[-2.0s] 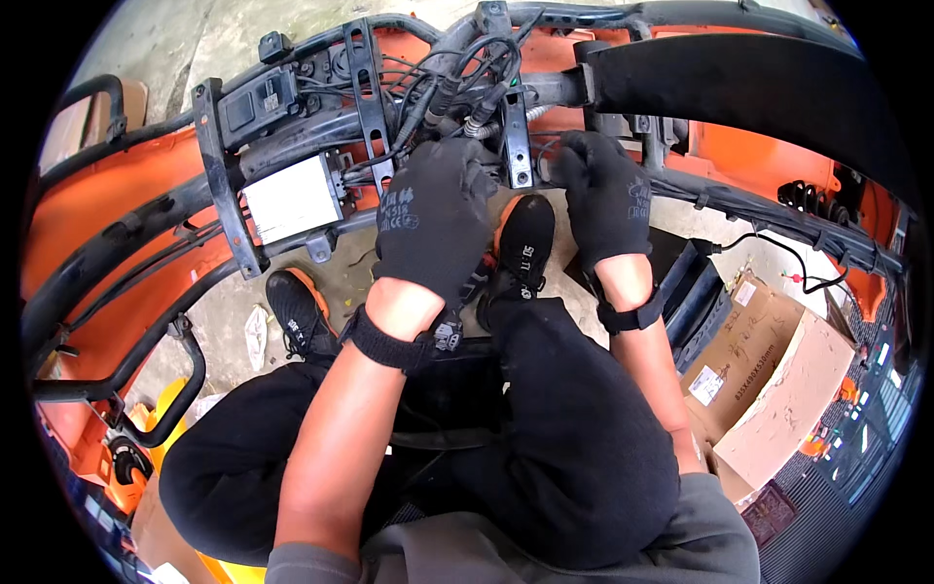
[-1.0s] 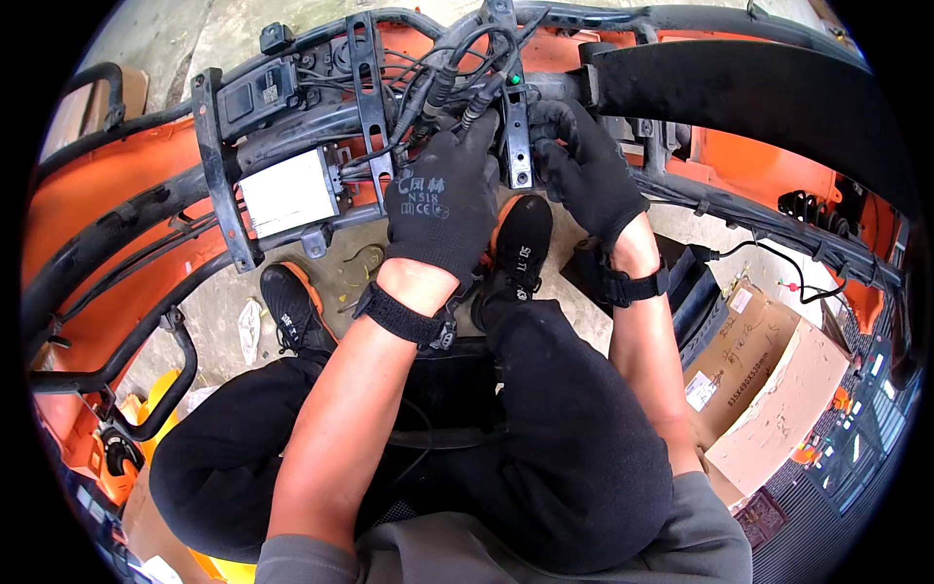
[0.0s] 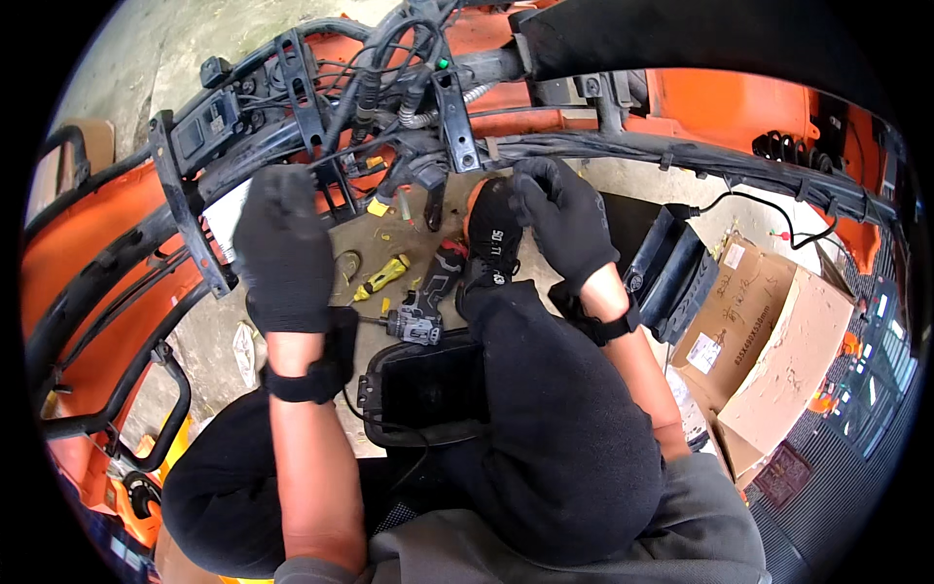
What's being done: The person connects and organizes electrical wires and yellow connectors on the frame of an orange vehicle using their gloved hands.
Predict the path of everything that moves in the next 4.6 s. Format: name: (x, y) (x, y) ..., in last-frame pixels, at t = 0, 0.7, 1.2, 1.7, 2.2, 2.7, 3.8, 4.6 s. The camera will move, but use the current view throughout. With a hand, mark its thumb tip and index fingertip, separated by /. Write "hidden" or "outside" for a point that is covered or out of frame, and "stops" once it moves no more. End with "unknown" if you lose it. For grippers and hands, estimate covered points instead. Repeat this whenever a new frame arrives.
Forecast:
thin black cable with small yellow plug: (358, 147) (352, 149) (354, 145) (355, 138) (356, 134) (396, 223) (403, 155) (401, 166)
left hand: (296, 171)/(305, 183) (284, 170)/(287, 187) (278, 163)/(293, 171) (275, 162)/(290, 171) (292, 157)/(303, 167) (396, 259)/(397, 243) (368, 184)/(374, 162) (373, 186)/(370, 164)
right hand: (521, 182)/(524, 180) (514, 168)/(509, 162) (504, 161)/(484, 129) (499, 167)/(488, 133) (498, 163)/(495, 140) (425, 235)/(398, 197) (424, 166)/(423, 146) (428, 169)/(413, 146)

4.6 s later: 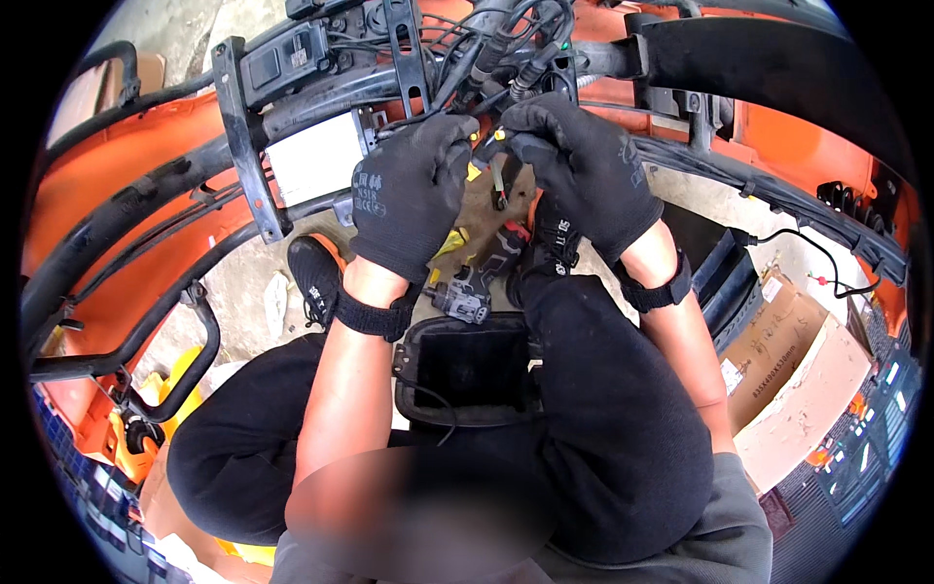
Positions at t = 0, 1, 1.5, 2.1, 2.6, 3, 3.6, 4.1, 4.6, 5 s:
thin black cable with small yellow plug: (501, 134) (539, 128) (534, 129) (531, 130) (510, 109) (494, 130) (490, 132) (489, 138) (491, 126) (480, 119)
right hand: (528, 143)/(517, 117) (553, 140)/(531, 123) (549, 140)/(529, 120) (549, 138)/(533, 117) (540, 130)/(524, 93) (534, 139)/(515, 116) (526, 140)/(513, 120) (518, 144)/(510, 124) (507, 145)/(505, 125) (486, 145)/(498, 132)

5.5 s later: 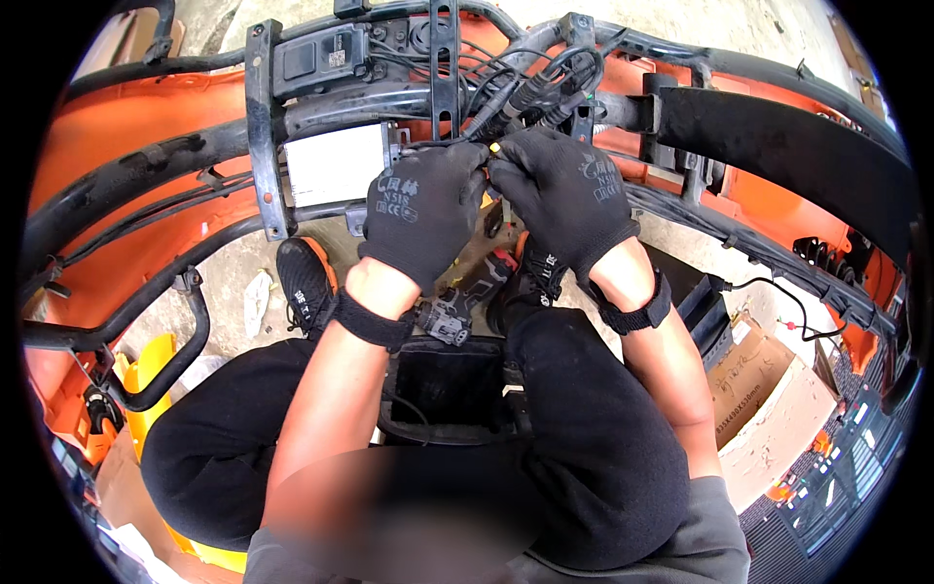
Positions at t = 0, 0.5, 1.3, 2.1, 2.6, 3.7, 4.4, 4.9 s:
thin black cable with small yellow plug: (495, 147) (507, 157) (543, 159) (507, 158) (503, 159) (505, 164) (502, 166) (498, 170)
right hand: (499, 172)/(511, 162) (539, 176)/(526, 144) (552, 177)/(536, 145) (537, 176)/(525, 144) (530, 170)/(524, 143) (537, 170)/(524, 143) (538, 171)/(525, 153) (530, 178)/(519, 158)

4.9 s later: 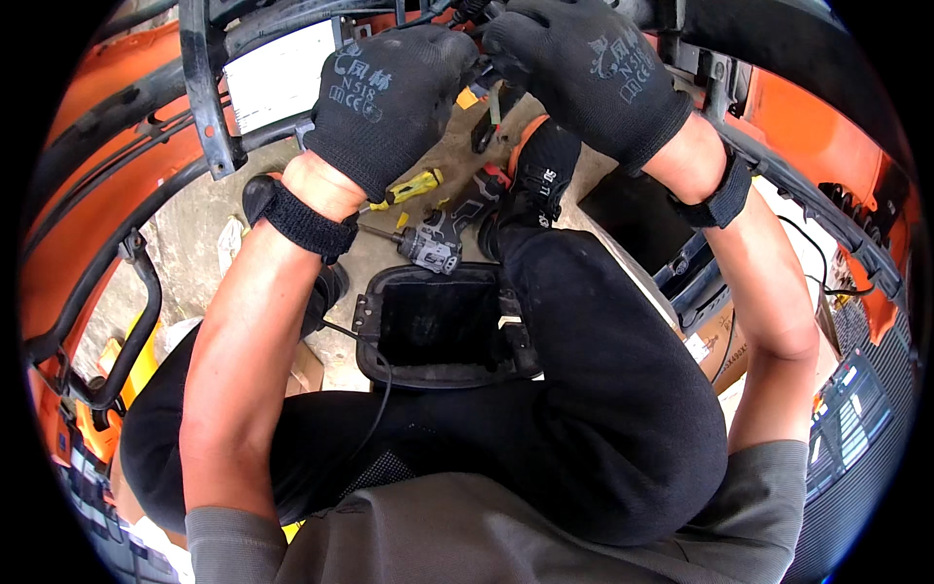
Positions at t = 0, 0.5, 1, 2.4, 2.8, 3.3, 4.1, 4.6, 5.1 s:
thin black cable with small yellow plug: (483, 61) (494, 57) (500, 52) (500, 53) (506, 19) (488, 48) stops
short black lead with small yellow plug: (480, 59) (481, 59) (485, 57) hidden hidden (450, 51) stops
left hand: (443, 70)/(461, 56) (459, 73)/(462, 51) (464, 69)/(466, 50) (461, 47)/(460, 27) (476, 52)/(481, 25) (350, 340)/(363, 251) (323, 388)/(321, 302) (354, 364)/(365, 273) (353, 364)/(369, 272)
right hand: (524, 69)/(510, 45) (526, 71)/(504, 36) (537, 66)/(520, 30) (525, 71)/(513, 33) (557, 21)/outside (574, 51)/(570, 41) (588, 44)/(583, 33) (575, 51)/(574, 37) (575, 51)/(574, 38)

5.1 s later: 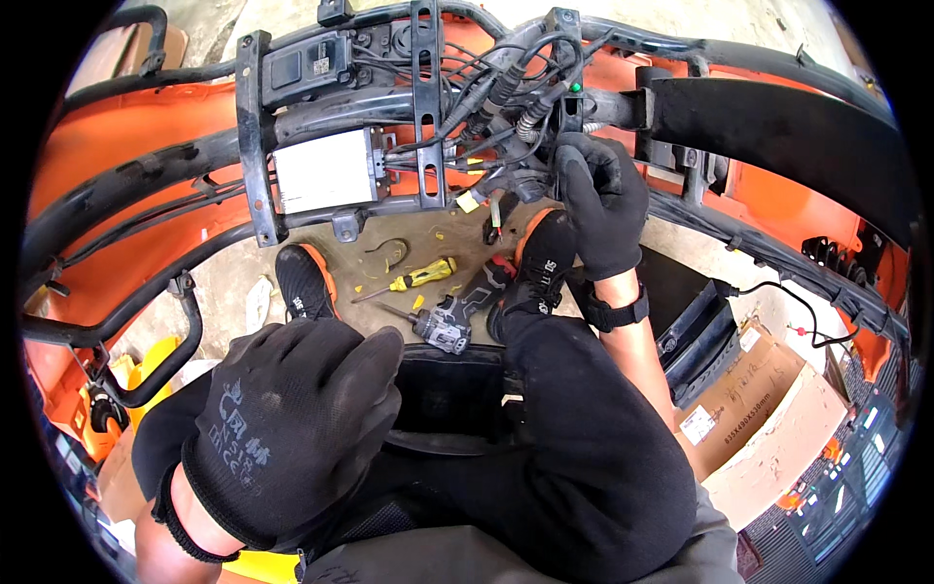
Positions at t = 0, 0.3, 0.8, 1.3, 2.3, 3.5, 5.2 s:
yellow connector with red and black wires: (474, 171) (474, 171) (474, 171) (474, 171) (474, 171) (479, 176) (471, 151)
left hand: (369, 411)/(388, 343) (367, 412)/(386, 345) (383, 366)/(394, 307) (473, 233)/(465, 220) (427, 215)/(411, 206) (404, 182)/(444, 159) (455, 178)/(462, 137)
right hand: (565, 158)/(564, 145) (566, 155)/(566, 142) (581, 162)/(579, 142) (540, 259)/(531, 239) (496, 210)/(511, 171) (501, 203)/(496, 173) (475, 163)/(490, 162)

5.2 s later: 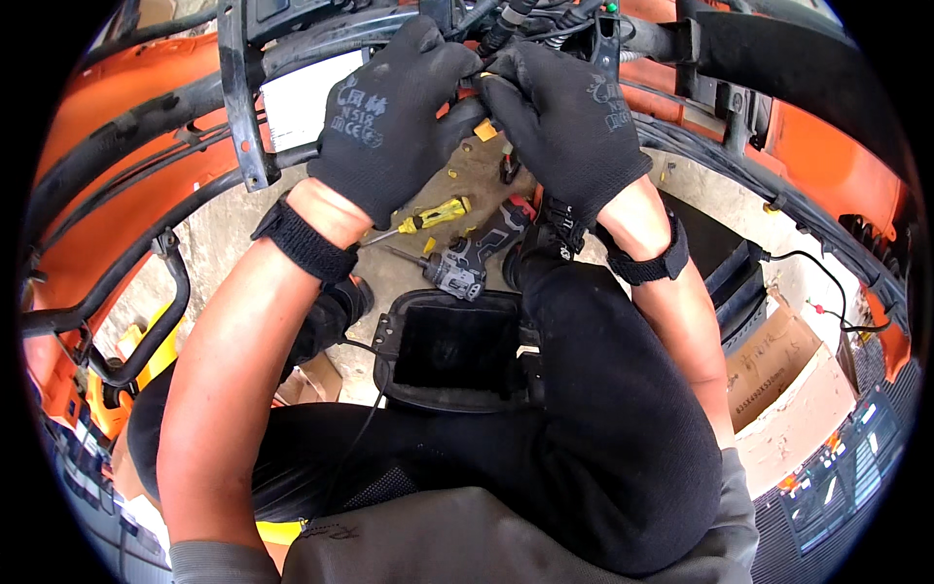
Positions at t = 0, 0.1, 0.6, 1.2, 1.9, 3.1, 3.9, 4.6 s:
yellow connector with red and black wires: (485, 74) (488, 74) (505, 85) (498, 86) (499, 88) (494, 88) (499, 90) (470, 94)
yellow connector on black harness cable: (485, 130) (485, 130) (485, 130) (500, 131) (513, 108) (536, 105) (526, 100) (496, 97)
left hand: (467, 104)/(474, 57) (475, 101)/(478, 61) (481, 93)/(478, 76) (469, 97)/(460, 82) (468, 101)/(467, 70) (476, 108)/(475, 61) (479, 96)/(477, 61) (459, 108)/(477, 73)
right hand: (489, 86)/(507, 86) (494, 84)/(510, 86) (526, 131)/(510, 96) (529, 138)/(524, 108) (540, 114)/(523, 84) (562, 113)/(545, 78) (534, 126)/(529, 78) (522, 115)/(520, 74)

